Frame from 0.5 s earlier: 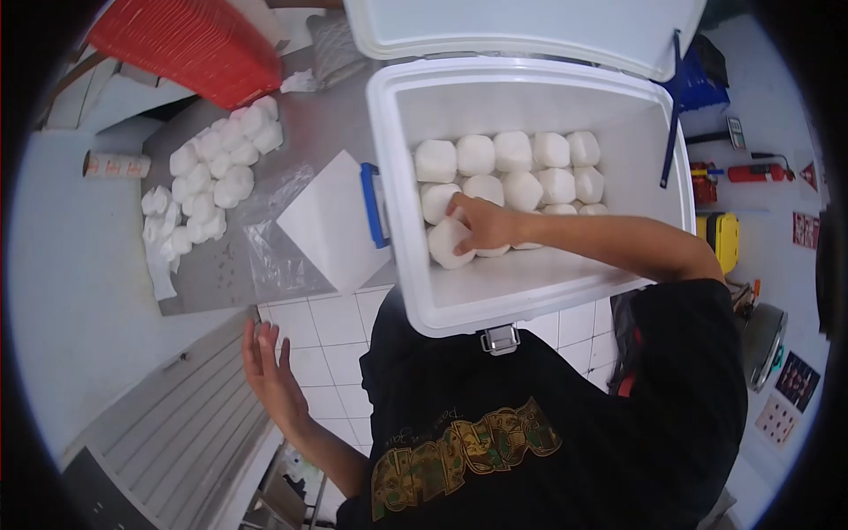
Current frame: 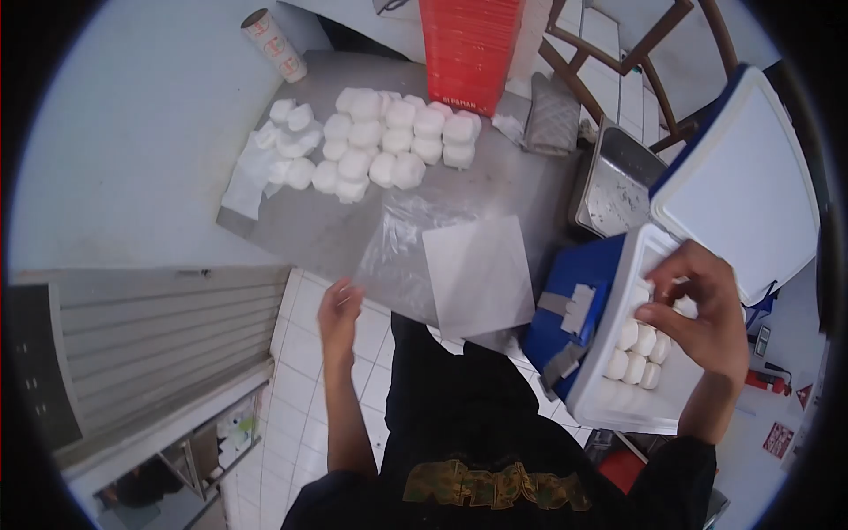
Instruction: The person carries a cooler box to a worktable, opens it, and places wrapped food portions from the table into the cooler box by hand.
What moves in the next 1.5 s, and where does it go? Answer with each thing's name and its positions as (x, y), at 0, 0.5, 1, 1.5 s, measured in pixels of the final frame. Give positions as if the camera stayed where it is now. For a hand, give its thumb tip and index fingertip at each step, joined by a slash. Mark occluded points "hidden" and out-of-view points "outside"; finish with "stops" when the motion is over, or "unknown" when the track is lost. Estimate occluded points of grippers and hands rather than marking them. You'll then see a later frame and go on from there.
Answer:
white wrapped food portion: (458, 152) (458, 152) (457, 140) (516, 301)
white wrapped food portion: (282, 110) (282, 110) (286, 110) (256, 98)
left hand: (361, 292)/(348, 279) (289, 162)/(278, 149) (281, 121)/(288, 97) (264, 105)/(258, 96)
right hand: (631, 296)/(641, 279) (444, 145)/(450, 108) (432, 128)/(446, 115) (514, 253)/(502, 236)

